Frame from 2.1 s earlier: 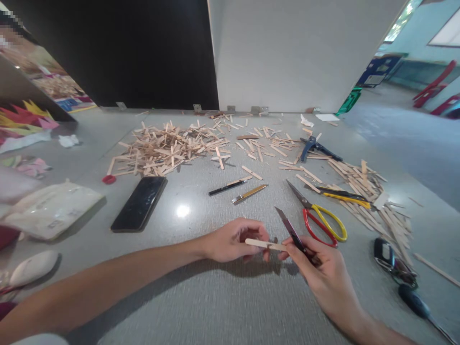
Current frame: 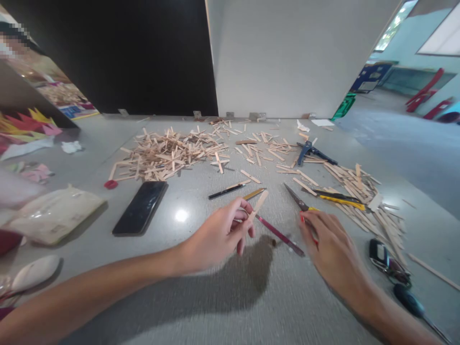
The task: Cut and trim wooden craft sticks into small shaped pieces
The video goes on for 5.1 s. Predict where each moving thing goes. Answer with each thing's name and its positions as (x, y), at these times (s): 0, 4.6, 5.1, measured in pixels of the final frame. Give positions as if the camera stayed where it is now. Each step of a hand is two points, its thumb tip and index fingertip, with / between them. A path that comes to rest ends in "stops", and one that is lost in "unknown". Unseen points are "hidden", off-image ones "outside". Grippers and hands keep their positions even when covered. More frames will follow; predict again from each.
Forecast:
notched wooden craft stick: (256, 208) (255, 223) (256, 224)
red and yellow handled scissors: (305, 210) (295, 284) (297, 281)
left hand: (253, 219)/(251, 222) (223, 226)/(232, 242) (216, 234)/(233, 245)
right hand: (299, 224)/(297, 219) (308, 294)/(300, 313) (305, 292)/(303, 313)

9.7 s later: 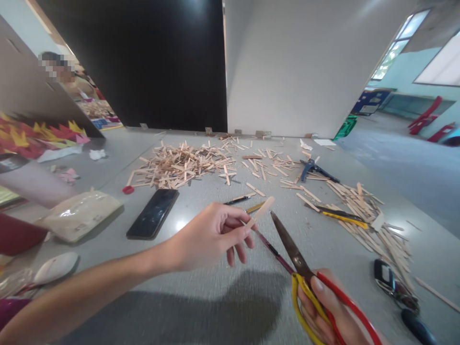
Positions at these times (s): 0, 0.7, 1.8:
notched wooden craft stick: (259, 213) (257, 229) (257, 204)
left hand: (258, 233)/(256, 241) (246, 229)/(245, 230) (245, 207)/(248, 206)

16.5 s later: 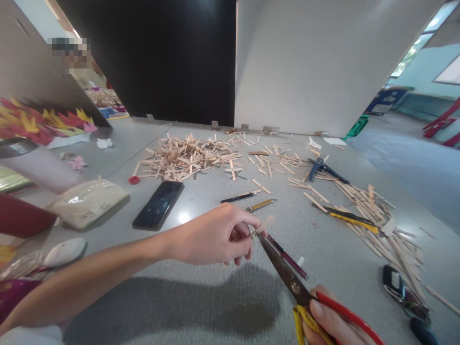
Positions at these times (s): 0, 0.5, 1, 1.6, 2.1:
notched wooden craft stick: (259, 228) (256, 221) (256, 219) (245, 196) (266, 243)
dark red craft knife: (286, 256) (286, 256) (286, 256) (283, 253) (303, 243)
red and yellow handled scissors: hidden hidden (312, 244) (321, 227) (321, 227)
left hand: (253, 249)/(262, 249) (252, 229)/(248, 239) (256, 230)/(244, 236) (236, 198)/(241, 204) (253, 250)/(256, 254)

